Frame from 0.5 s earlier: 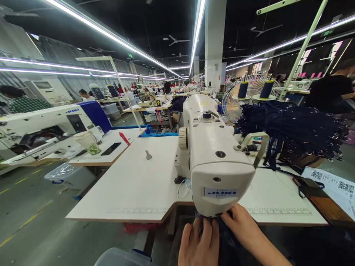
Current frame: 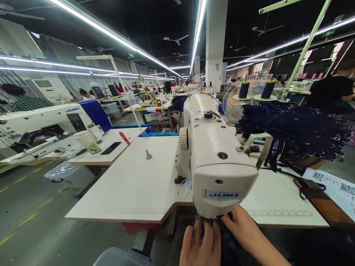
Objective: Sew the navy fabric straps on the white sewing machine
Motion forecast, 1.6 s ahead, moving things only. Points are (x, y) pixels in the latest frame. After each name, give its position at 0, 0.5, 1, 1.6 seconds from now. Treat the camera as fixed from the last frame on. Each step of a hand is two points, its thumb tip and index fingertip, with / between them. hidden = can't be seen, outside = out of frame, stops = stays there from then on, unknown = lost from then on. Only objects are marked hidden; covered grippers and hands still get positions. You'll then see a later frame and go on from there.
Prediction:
left hand: (214, 234)/(215, 224) (206, 232)/(211, 224) (220, 237)/(217, 224) (216, 247)/(219, 231)

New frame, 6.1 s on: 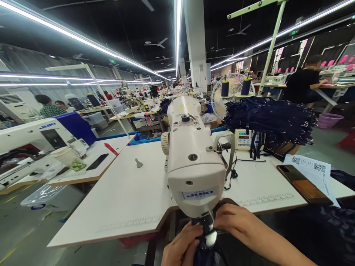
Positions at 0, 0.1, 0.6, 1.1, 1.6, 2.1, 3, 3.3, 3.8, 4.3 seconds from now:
navy fabric garment with straps: (207, 250) (208, 250) (214, 251) (210, 254) (213, 256) (214, 256) (217, 247) (216, 245) (214, 243) (218, 248)
right hand: (220, 224)/(213, 229) (222, 224)/(213, 230) (219, 225)/(222, 241) (211, 219)/(208, 207) (210, 216)/(207, 206) (211, 213)/(208, 205) (203, 200)/(200, 202) (202, 199)/(198, 200) (202, 203)/(198, 198) (204, 202)/(198, 200)

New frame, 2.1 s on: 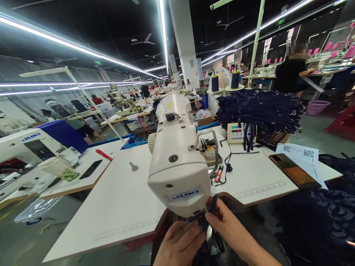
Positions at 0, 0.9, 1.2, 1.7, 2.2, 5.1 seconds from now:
navy fabric garment with straps: (210, 251) (212, 243) (212, 241) (210, 238) (214, 243) (208, 263)
left hand: (193, 241)/(205, 235) (202, 234)/(203, 220) (200, 230)/(202, 220) (204, 239)/(201, 223) (206, 241)/(205, 225) unknown
right hand: (205, 210)/(203, 202) (198, 198)/(195, 200) (197, 197)/(194, 197) (198, 201)/(194, 196) (199, 199)/(194, 198) (211, 258)/(216, 263)

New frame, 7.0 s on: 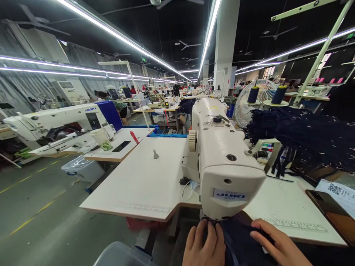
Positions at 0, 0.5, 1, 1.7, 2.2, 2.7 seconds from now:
navy fabric garment with straps: (239, 242) (250, 247) (221, 244) (229, 250) (230, 255) (230, 255)
left hand: (219, 238)/(220, 226) (221, 243)/(226, 230) (183, 241)/(192, 223) (215, 249)/(221, 233) (215, 250)/(220, 232) (222, 261)/(220, 231)
right hand: (252, 232)/(251, 233) (276, 244)/(274, 247) (247, 231)/(255, 243) (234, 227)/(228, 215) (227, 220)/(216, 213) (225, 217)/(215, 214)

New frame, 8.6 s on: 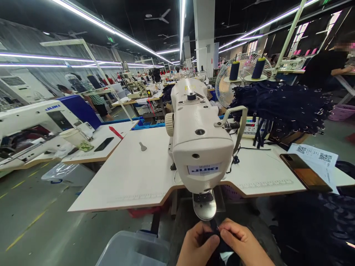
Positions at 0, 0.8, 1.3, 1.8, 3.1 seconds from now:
navy fabric garment with straps: (222, 251) (224, 258) (224, 258) (222, 254) (217, 220)
left hand: (218, 237)/(214, 241) (217, 243)/(219, 241) (216, 243)/(219, 238) (215, 239)/(216, 242) (213, 218)/(209, 204)
right hand: (220, 230)/(217, 239) (222, 240)/(222, 242) (222, 243)/(225, 253) (221, 233)/(221, 237) (210, 184)/(207, 182)

